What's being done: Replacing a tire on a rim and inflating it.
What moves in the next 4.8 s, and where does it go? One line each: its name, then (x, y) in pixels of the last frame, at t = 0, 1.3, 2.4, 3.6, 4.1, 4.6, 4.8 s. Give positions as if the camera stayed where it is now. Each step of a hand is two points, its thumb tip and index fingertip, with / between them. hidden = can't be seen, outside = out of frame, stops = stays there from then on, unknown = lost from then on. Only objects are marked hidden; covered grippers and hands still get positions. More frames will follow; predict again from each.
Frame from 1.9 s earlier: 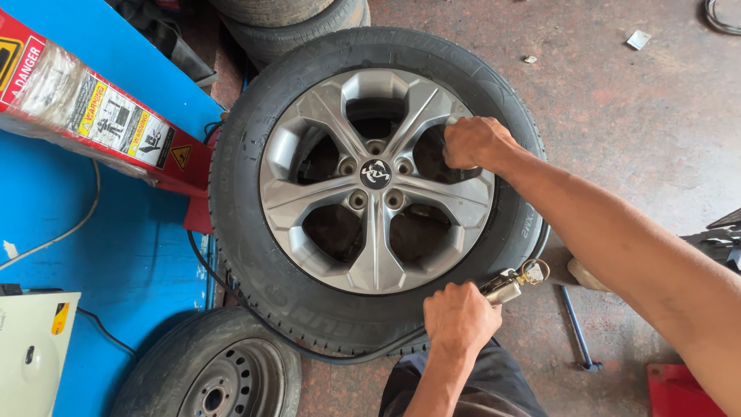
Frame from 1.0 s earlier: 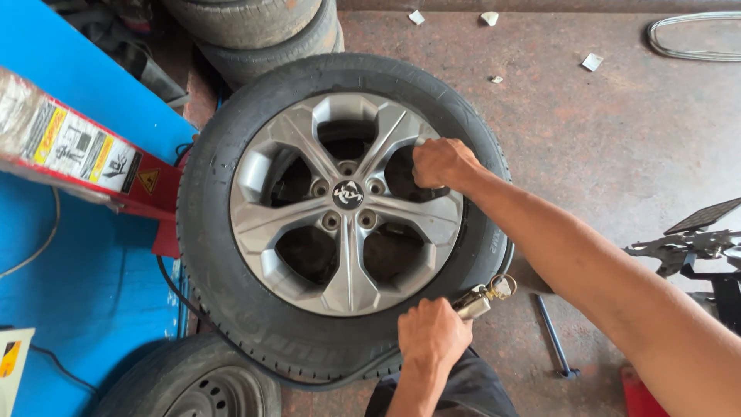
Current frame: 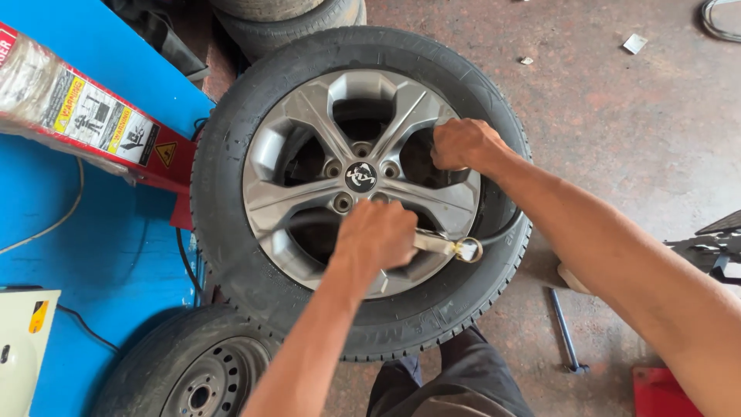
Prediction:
metal tire inflator gauge with black hose: (433, 243) (415, 231) stops
left hand: (403, 246)/(395, 241) (402, 241)/(384, 232) stops

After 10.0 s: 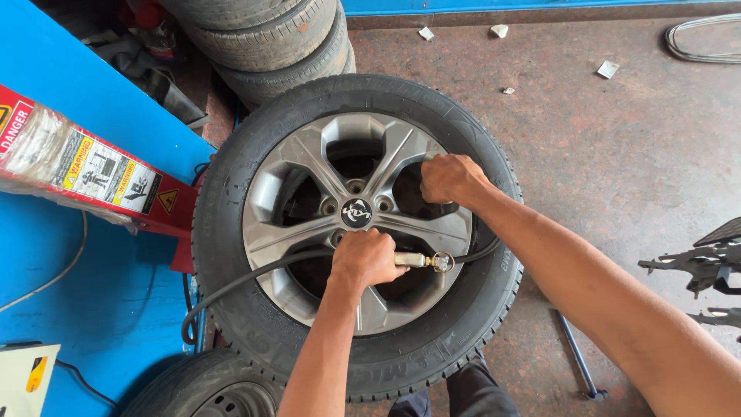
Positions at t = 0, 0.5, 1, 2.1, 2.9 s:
metal tire inflator gauge with black hose: (411, 259) (411, 259) (412, 260) (411, 258) (369, 320)
left hand: (403, 272)/(381, 264) (403, 272)/(382, 263) (404, 272)/(382, 264) (403, 271)/(382, 263) (375, 330)/(358, 321)
right hand: (427, 187)/(437, 187) (428, 187)/(437, 187) (428, 187)/(438, 187) (436, 190)/(439, 189) (271, 194)/(286, 169)

